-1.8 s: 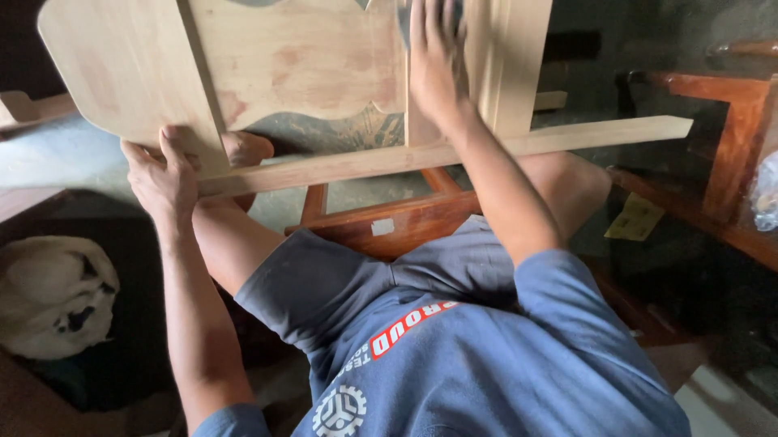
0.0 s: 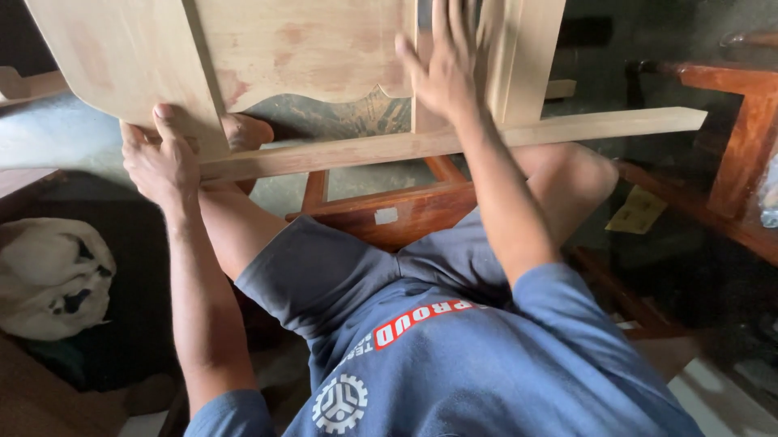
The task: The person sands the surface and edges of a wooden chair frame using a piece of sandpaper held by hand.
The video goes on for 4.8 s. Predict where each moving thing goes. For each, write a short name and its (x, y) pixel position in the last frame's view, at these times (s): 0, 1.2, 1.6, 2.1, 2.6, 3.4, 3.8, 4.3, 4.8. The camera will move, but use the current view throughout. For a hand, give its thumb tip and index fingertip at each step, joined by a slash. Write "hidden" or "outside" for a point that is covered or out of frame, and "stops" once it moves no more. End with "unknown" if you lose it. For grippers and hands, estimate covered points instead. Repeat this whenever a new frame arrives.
unfinished wooden chair frame: (362, 51) (360, 56) (358, 61) (366, 58) (368, 56) (374, 73) (374, 74) (368, 79) (371, 82)
gray sandpaper piece: (442, 12) hidden (432, 79) (440, 94) (443, 96) (447, 98) (485, 66) (407, 102) (423, 100)
right hand: (396, 47)/outside (381, 11)/outside (393, 116)/(422, 62) (406, 123)/(430, 74) unknown

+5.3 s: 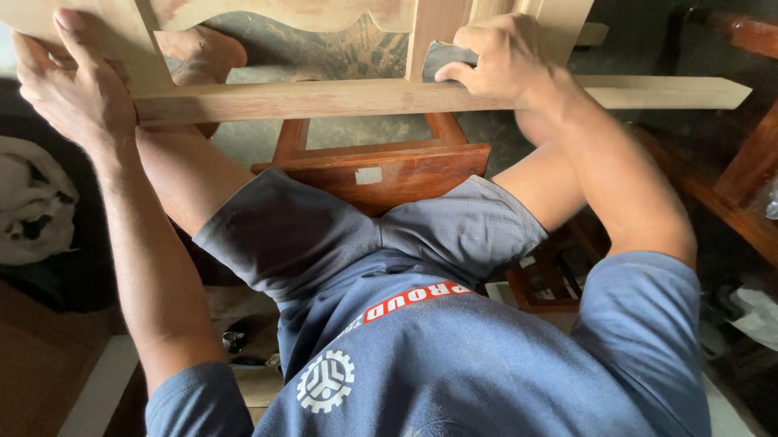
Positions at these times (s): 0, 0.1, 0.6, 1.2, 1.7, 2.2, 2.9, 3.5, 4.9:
unfinished wooden chair frame: (360, 10) (359, 12) (348, 19) (340, 24) (342, 17) (349, 15) (345, 19) stops
gray sandpaper piece: (447, 61) (444, 63) (427, 65) (428, 67) (455, 63) (451, 65) (403, 65) (465, 63) (459, 64)
left hand: (59, 14)/(63, 36) (61, 15)/(64, 37) (56, 18)/(36, 29) (62, 18)/(58, 28) (62, 21)/(62, 45) (60, 19)/(52, 38) (59, 19)/(56, 34) (55, 18)/(52, 46) (59, 21)/(48, 37)
right hand: (434, 73)/(479, 59) (425, 76)/(476, 67) (413, 70)/(459, 74) (417, 72)/(461, 75) (434, 74)/(481, 76) (429, 72)/(477, 77) (403, 66)/(438, 75) (448, 70)/(495, 69) (442, 73)/(492, 69)

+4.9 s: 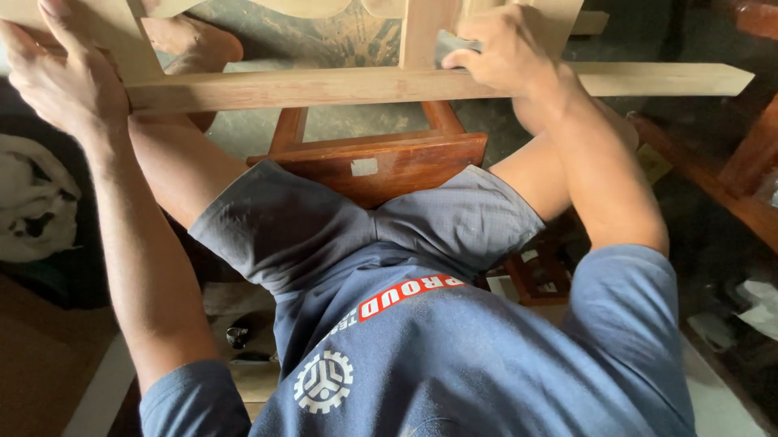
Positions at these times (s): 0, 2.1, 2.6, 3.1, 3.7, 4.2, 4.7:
unfinished wooden chair frame: (338, 6) outside outside outside outside outside outside
gray sandpaper piece: (453, 49) (563, 30) (560, 25) (555, 20) (614, 14) outside outside
right hand: (436, 58)/(487, 53) (560, 1)/(562, 13) outside/(557, 24) outside/(555, 4) outside/(610, 6) outside/(501, 12) (278, 30)/outside

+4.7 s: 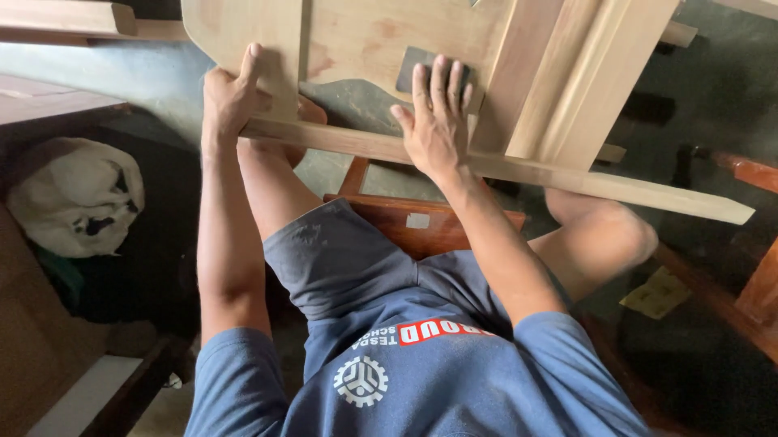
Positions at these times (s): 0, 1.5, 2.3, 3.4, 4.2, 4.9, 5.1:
unfinished wooden chair frame: (444, 36) (442, 37) (434, 40) (445, 41) (424, 34) (440, 43) (441, 48)
gray sandpaper piece: (432, 74) (452, 91) (349, 39) outside (461, 15) (458, 50) (478, 11)
left hand: (259, 46)/(259, 100) (260, 42)/(266, 83) (260, 43)/(264, 95) (261, 47)/(262, 92) (260, 47)/(267, 84) (264, 43)/(262, 100) (263, 43)/(270, 87)
right hand: (391, 108)/(413, 63) (406, 146)/(433, 84) (313, 103)/(337, 29) (337, 54)/outside (399, 73)/(449, 20) (408, 98)/(454, 46) (432, 58)/(486, 5)

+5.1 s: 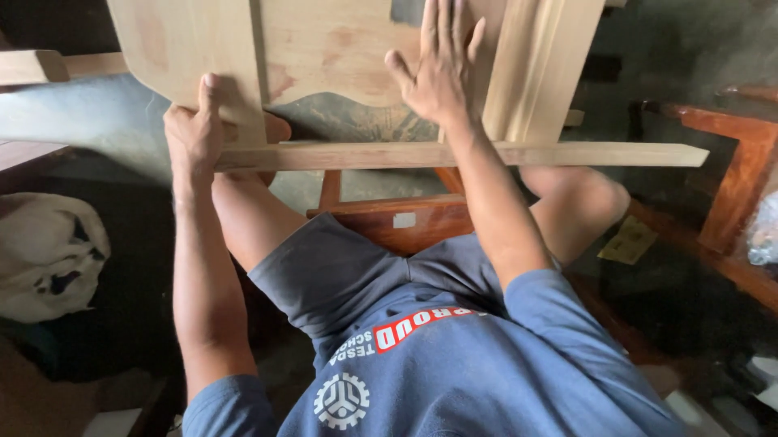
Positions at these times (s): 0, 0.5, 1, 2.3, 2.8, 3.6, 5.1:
unfinished wooden chair frame: (395, 51) (396, 58) (392, 57) (400, 38) (403, 45) (401, 41) (380, 46)
gray sandpaper piece: (425, 10) (423, 16) (418, 18) (317, 22) (303, 54) (417, 90) hidden
left hand: (214, 75)/(228, 116) (211, 71)/(220, 128) (210, 70)/(213, 133) (213, 77)/(224, 108) (213, 76)/(225, 106) (213, 77)/(234, 127) (209, 75)/(220, 106)
right hand: (389, 63)/(432, 2) (392, 56)/outside (387, 67)/(431, 7) (295, 97)/(311, 20) (296, 129)/(300, 57) (372, 152)/(397, 95) (245, 90)/(260, 21)

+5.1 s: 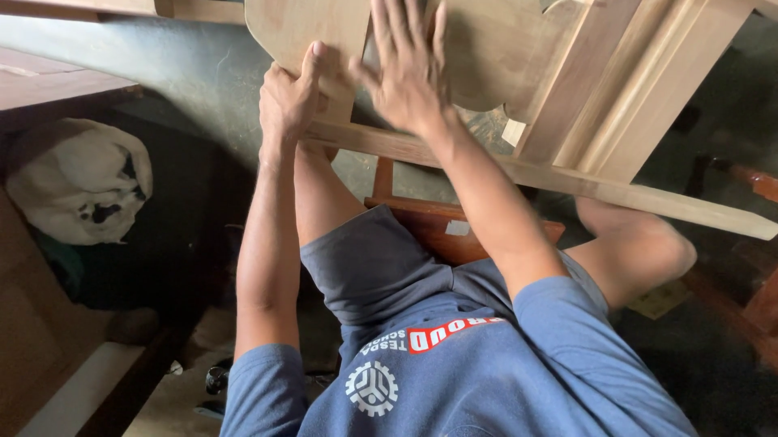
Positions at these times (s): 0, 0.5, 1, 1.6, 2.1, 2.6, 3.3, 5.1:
unfinished wooden chair frame: (489, 49) (489, 51) (493, 44) (498, 35) (500, 48) (498, 48) (496, 50) (532, 90)
gray sandpaper piece: hidden hidden (407, 28) (397, 53) (389, 72) (417, 62) (395, 58) (571, 103)
left hand: (319, 44)/(310, 76) (318, 46)/(304, 78) (319, 46)/(304, 78) (318, 46)/(303, 71) (318, 42)/(312, 73) (320, 46)/(314, 76) (319, 46)/(312, 75) (362, 170)/(349, 152)
right hand: (348, 66)/outside (347, 70)/(374, 10) (356, 81)/(379, 21) unknown

